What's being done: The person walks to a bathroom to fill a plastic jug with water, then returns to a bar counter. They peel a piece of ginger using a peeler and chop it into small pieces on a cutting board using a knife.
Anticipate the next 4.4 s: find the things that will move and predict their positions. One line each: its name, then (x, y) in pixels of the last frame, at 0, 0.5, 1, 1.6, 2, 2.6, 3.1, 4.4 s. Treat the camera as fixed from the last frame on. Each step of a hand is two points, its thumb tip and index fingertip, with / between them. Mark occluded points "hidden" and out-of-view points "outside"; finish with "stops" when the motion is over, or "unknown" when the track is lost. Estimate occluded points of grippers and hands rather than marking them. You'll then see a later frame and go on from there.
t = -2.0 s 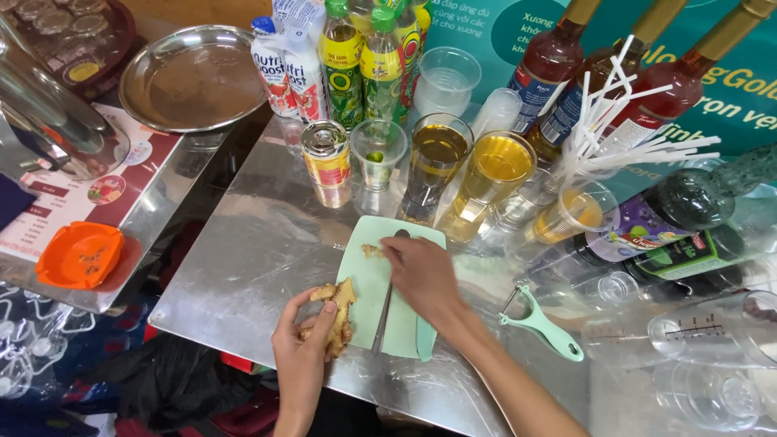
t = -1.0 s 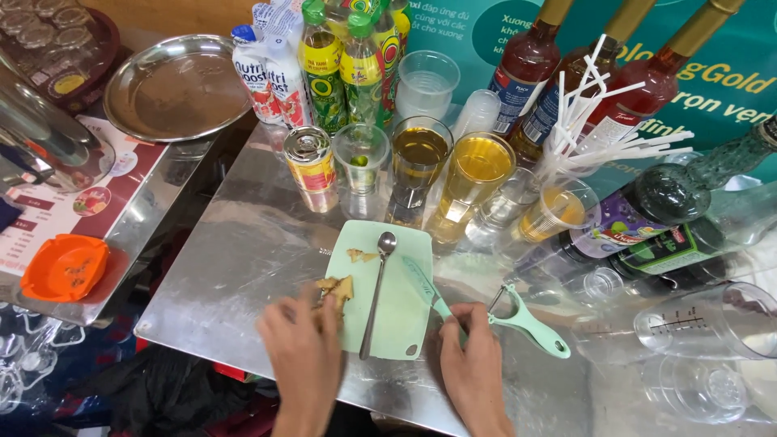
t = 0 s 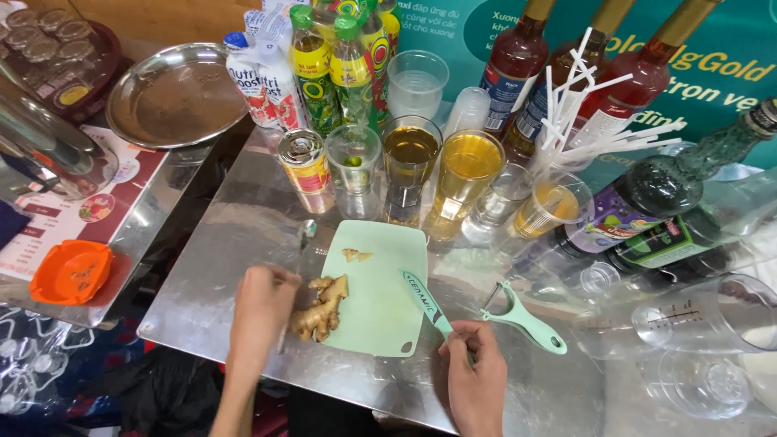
knobbly ginger root: (319, 310) (319, 310) (319, 310) (319, 310) (319, 310) (327, 304) (371, 320) (380, 311)
long metal spoon: (295, 277) (308, 267) (300, 278) stops
mint-handled paring knife: (444, 327) (438, 322) (428, 352) (453, 309) (422, 303) (414, 263) (415, 331) (397, 333)
mint blade cover: (420, 295) (414, 296) (400, 349) (399, 322) (401, 307) (406, 282) (410, 261) (410, 261)
left hand: (292, 281)/(301, 286) (297, 276)/(291, 276) (385, 354)/(390, 347) (392, 329)/(388, 316) (392, 321)/(398, 313) (342, 323)/(320, 297) (398, 346)/(363, 313) (378, 307)/(378, 302)
right hand: (455, 338)/(447, 332) (441, 326)/(437, 324) (433, 355)/(434, 352) (444, 319)/(451, 315) (398, 314)/(402, 328) (409, 266)/(411, 264) (416, 360)/(418, 322) (409, 370)/(396, 324)

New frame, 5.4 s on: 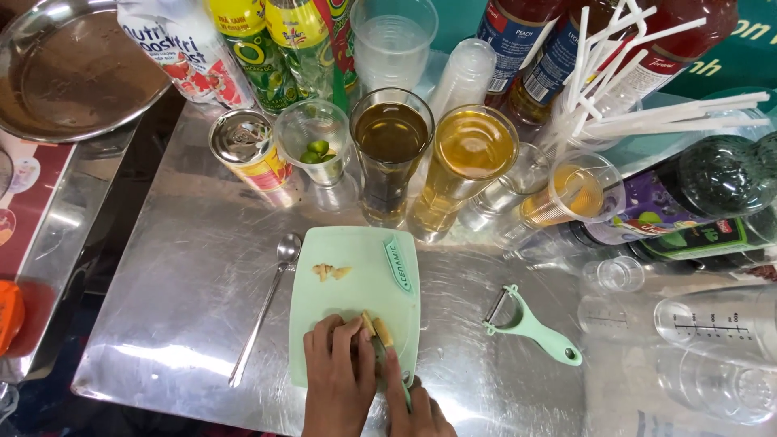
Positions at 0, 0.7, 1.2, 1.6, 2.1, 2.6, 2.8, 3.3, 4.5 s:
knobbly ginger root: (364, 333) (361, 343) (358, 353) (306, 339) (299, 335) stops
mint-handled paring knife: (391, 362) (423, 341) (417, 337) (443, 348) (439, 352) (462, 349) (465, 355) (475, 357) (413, 421)
thin ginger slice: (382, 331) (382, 331) (382, 331) (382, 331) (382, 331) (404, 323) (403, 325) (411, 334) (386, 392)
left hand: (365, 334)/(362, 325) (361, 341)/(356, 324) (353, 351)/(354, 339) (296, 323)/(294, 304) (384, 335)/(380, 318) (389, 322)/(392, 312) (392, 326)/(390, 302) (399, 332)/(399, 298) (379, 395)/(381, 377)
right hand: (404, 384)/(390, 355) (432, 374)/(431, 333) (424, 377)/(425, 337) (444, 372)/(448, 337) (442, 373)/(443, 343) (469, 374)/(472, 347) (468, 374)/(476, 332) (479, 375)/(490, 330) (415, 432)/(392, 387)

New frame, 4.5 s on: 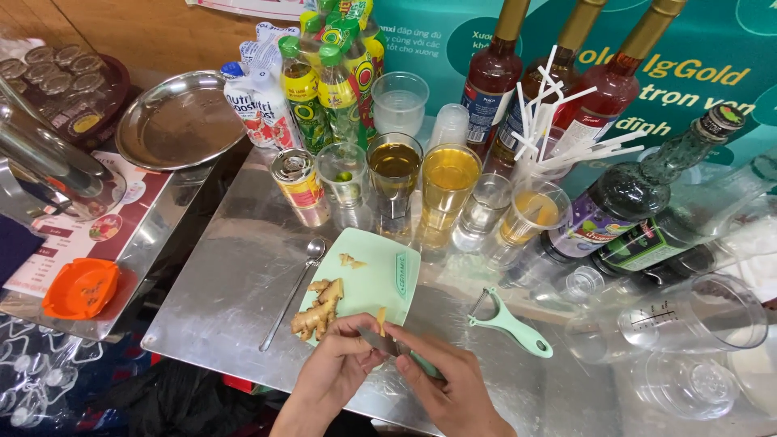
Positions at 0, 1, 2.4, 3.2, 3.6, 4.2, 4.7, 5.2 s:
mint-handled paring knife: (401, 352) (398, 348) (419, 327) (406, 341) (403, 349) (394, 362) (389, 357) (391, 368)
thin ginger slice: (381, 320) (377, 321) (385, 330) (378, 318) (377, 327) (375, 341) (372, 348) (376, 349)
left hand: (379, 349)/(381, 333) (378, 350)/(378, 342) (391, 337)/(392, 354) (377, 331)/(380, 328) (363, 335)/(370, 334) (360, 357)/(362, 344) (354, 351)/(363, 341) (363, 354)/(362, 351)
right hand: (402, 359)/(387, 327) (392, 353)/(379, 320) (419, 333)/(408, 304) (404, 345)/(392, 316) (401, 353)/(388, 322) (395, 368)/(380, 338) (395, 366)/(384, 329) (392, 373)/(379, 343)

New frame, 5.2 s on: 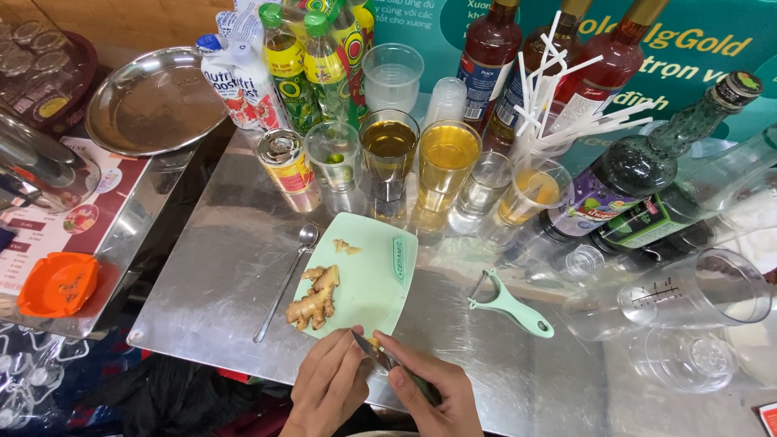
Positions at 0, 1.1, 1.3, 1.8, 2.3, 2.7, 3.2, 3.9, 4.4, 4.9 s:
mint-handled paring knife: (390, 363) (386, 359) (386, 354) (407, 332) (396, 305) (362, 248) (368, 233) (373, 236) (382, 248) (436, 290)
thin ginger slice: (374, 344) (377, 346) (376, 346) (357, 324) (336, 301) (323, 301) (321, 298) (328, 298) (334, 295) (368, 280)
left hand: (361, 350)/(360, 347) (362, 358)/(368, 345) (360, 363)/(369, 347) (351, 329)/(357, 326) (336, 305)/(338, 301) (324, 304)/(326, 299) (324, 300)/(327, 295) (331, 303)/(332, 298) (333, 296)/(334, 291) (358, 286)/(367, 274)
right hand: (392, 369)/(376, 337) (390, 370)/(379, 341) (391, 368)/(382, 339) (412, 333)/(399, 305) (403, 304)/(390, 285) (371, 247)/(360, 240) (368, 232)/(360, 242) (365, 252)/(380, 261) (368, 260)/(383, 282) (417, 302)/(422, 317)

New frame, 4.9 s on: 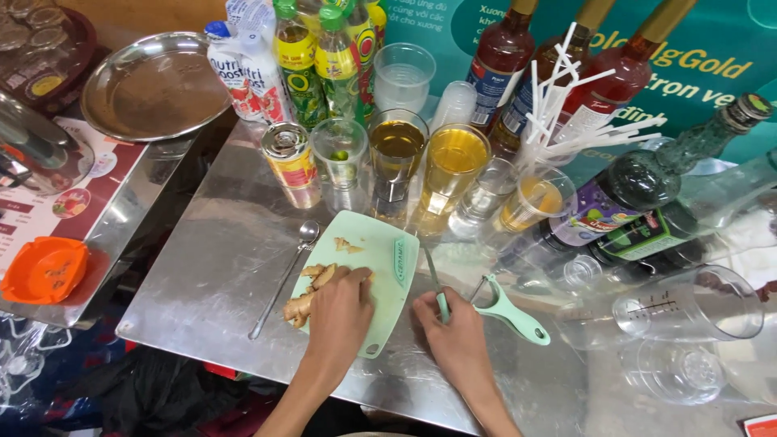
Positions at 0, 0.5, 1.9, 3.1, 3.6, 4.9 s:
mint-handled paring knife: (438, 291) (414, 264) (448, 369) (432, 380) (424, 374) (412, 243)
mint blade cover: (399, 260) (399, 260) (384, 339) (397, 372) (391, 368) (385, 232)
thin ginger slice: (369, 278) (377, 262) (383, 253) stops
left hand: (359, 284)/(367, 272) (362, 278)/(369, 277) (393, 333)/(399, 339) (404, 368)/(410, 371) (398, 362)/(399, 365) (353, 332)/(325, 285)
right hand: (418, 302)/(423, 317) (395, 279)/(404, 280) (453, 366)/(443, 376) (424, 384)/(421, 376) (420, 373)/(422, 381) (428, 256)/(424, 239)

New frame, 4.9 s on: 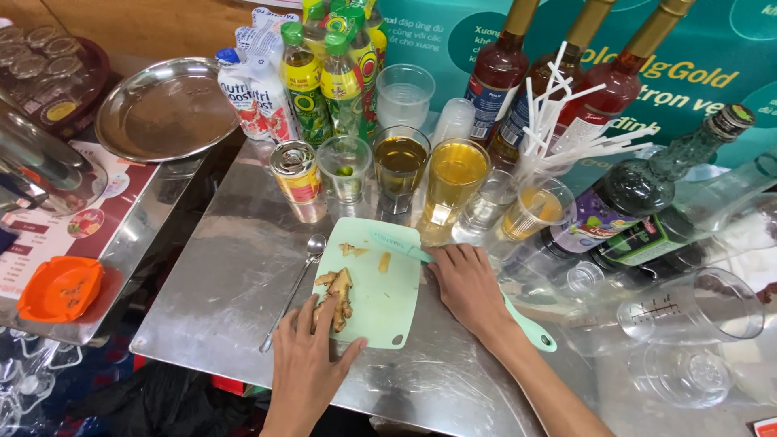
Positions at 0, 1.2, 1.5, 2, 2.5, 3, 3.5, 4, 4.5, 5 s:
mint Y-shaped peeler: (527, 325) (527, 325) (527, 325) (527, 325) (514, 317) (501, 311) (468, 296) stops
left hand: (363, 343)/(334, 297) (374, 299)/(366, 301) (369, 251)/(349, 253) (331, 279)/(351, 243) (305, 307)/(306, 294) (288, 318)/(279, 307) (354, 328)/(325, 303) (348, 326)/(325, 301) (303, 330)/(301, 325) (294, 309)/(284, 303)
right hand: (434, 265)/(429, 249) (389, 316)/(389, 309) (409, 334)/(407, 327) (427, 338)/(420, 329) (512, 340)/(526, 312) (502, 327)/(507, 303) (470, 309)/(474, 287) (474, 310)/(479, 289) (530, 356)/(526, 353) (534, 385)/(528, 377)

